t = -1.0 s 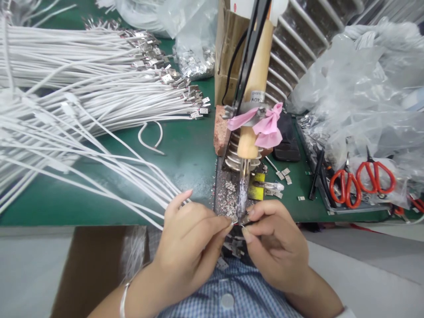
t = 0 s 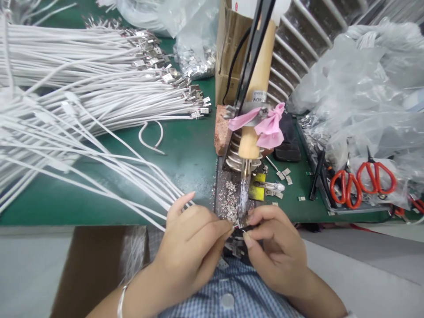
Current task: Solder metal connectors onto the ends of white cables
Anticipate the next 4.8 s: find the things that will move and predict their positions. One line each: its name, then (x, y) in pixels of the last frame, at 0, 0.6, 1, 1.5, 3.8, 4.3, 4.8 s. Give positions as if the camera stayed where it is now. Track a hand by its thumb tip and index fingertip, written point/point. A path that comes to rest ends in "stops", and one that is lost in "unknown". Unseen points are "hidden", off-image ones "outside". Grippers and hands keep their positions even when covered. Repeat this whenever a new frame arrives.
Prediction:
bunch of white cables: (131, 177) (136, 180) (143, 176) (131, 174) (94, 197) (101, 205) (118, 182)
red-handled scissors: (346, 183) (346, 183) (346, 181) (289, 269) (180, 265) (277, 229) (365, 195)
left hand: (219, 229)/(232, 232) (216, 230)/(231, 236) (216, 230)/(230, 234) (218, 229)/(233, 234) (123, 241)/(142, 255) (136, 287)/(160, 281) (215, 253)/(229, 264)
right hand: (250, 237)/(247, 244) (282, 225)/(286, 233) (338, 181)/(354, 181) (282, 279)/(275, 269) (171, 289)/(171, 275) unknown

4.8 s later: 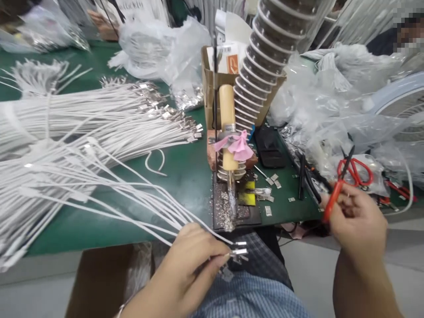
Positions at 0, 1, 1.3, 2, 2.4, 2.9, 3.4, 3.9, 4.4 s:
bunch of white cables: (136, 201) (146, 197) (144, 200) stops
red-handled scissors: (338, 187) (324, 178) stops
left hand: (218, 256)/(229, 263) (215, 246)/(236, 245) (219, 244)/(234, 242) (218, 242)/(233, 241) (217, 236)/(232, 236) (216, 232)/(231, 232) (216, 232)/(230, 229) (217, 234)/(231, 231) (217, 234)/(231, 234)
right hand: (321, 194)/(326, 183) (243, 240)/(240, 242) (241, 243)/(238, 244) (243, 244)/(239, 243) (254, 243)/(252, 245) (250, 237)/(247, 240) (248, 237)/(245, 239) (249, 236)/(244, 238) (247, 238)/(243, 242)

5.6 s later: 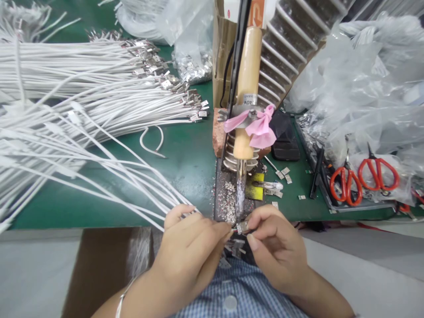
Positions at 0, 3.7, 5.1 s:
bunch of white cables: (131, 181) hidden (133, 229)

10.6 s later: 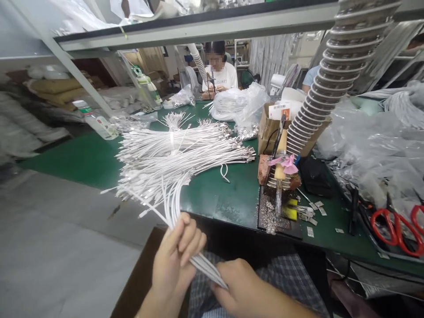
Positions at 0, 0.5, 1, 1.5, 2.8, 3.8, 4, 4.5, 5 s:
bunch of white cables: (182, 238) (176, 248) (147, 206) (226, 208) (225, 199) (224, 197) stops
left hand: (187, 215)/(189, 224) (166, 193)/(170, 203) (208, 238)/(225, 234) (270, 256)/(274, 255) (263, 237)/(264, 246) (264, 242)/(267, 239) (264, 241)/(268, 239) (264, 242)/(270, 240) (266, 243)/(270, 237)
right hand: (215, 288)/(217, 294) (241, 311)/(238, 300) (252, 289)/(252, 300) (308, 279)/(297, 279) (267, 257)/(264, 252) (283, 244)/(281, 236) (287, 244)/(280, 240) (283, 245)/(281, 242) (282, 245)/(281, 239)

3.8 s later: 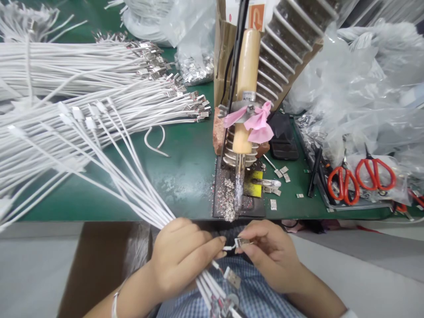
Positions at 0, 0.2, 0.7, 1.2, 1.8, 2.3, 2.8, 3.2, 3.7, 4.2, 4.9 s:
left hand: (218, 252)/(223, 243) (217, 252)/(223, 244) (216, 263)/(226, 245) (219, 262)/(226, 241) (216, 261)/(227, 253) (216, 252)/(223, 244) (215, 254)/(223, 248) (215, 252)/(224, 245) (218, 251)/(224, 244) (216, 251)/(226, 242) (214, 251)/(225, 252)
right hand: (243, 248)/(241, 240) (249, 249)/(239, 255) (243, 249)/(241, 247) (241, 245)/(240, 244) (240, 246)/(238, 245) (240, 243)/(241, 242) (238, 241)/(240, 243) (238, 242)/(240, 243) (230, 246)/(230, 250) (236, 253)/(237, 265) (232, 247)/(228, 263)

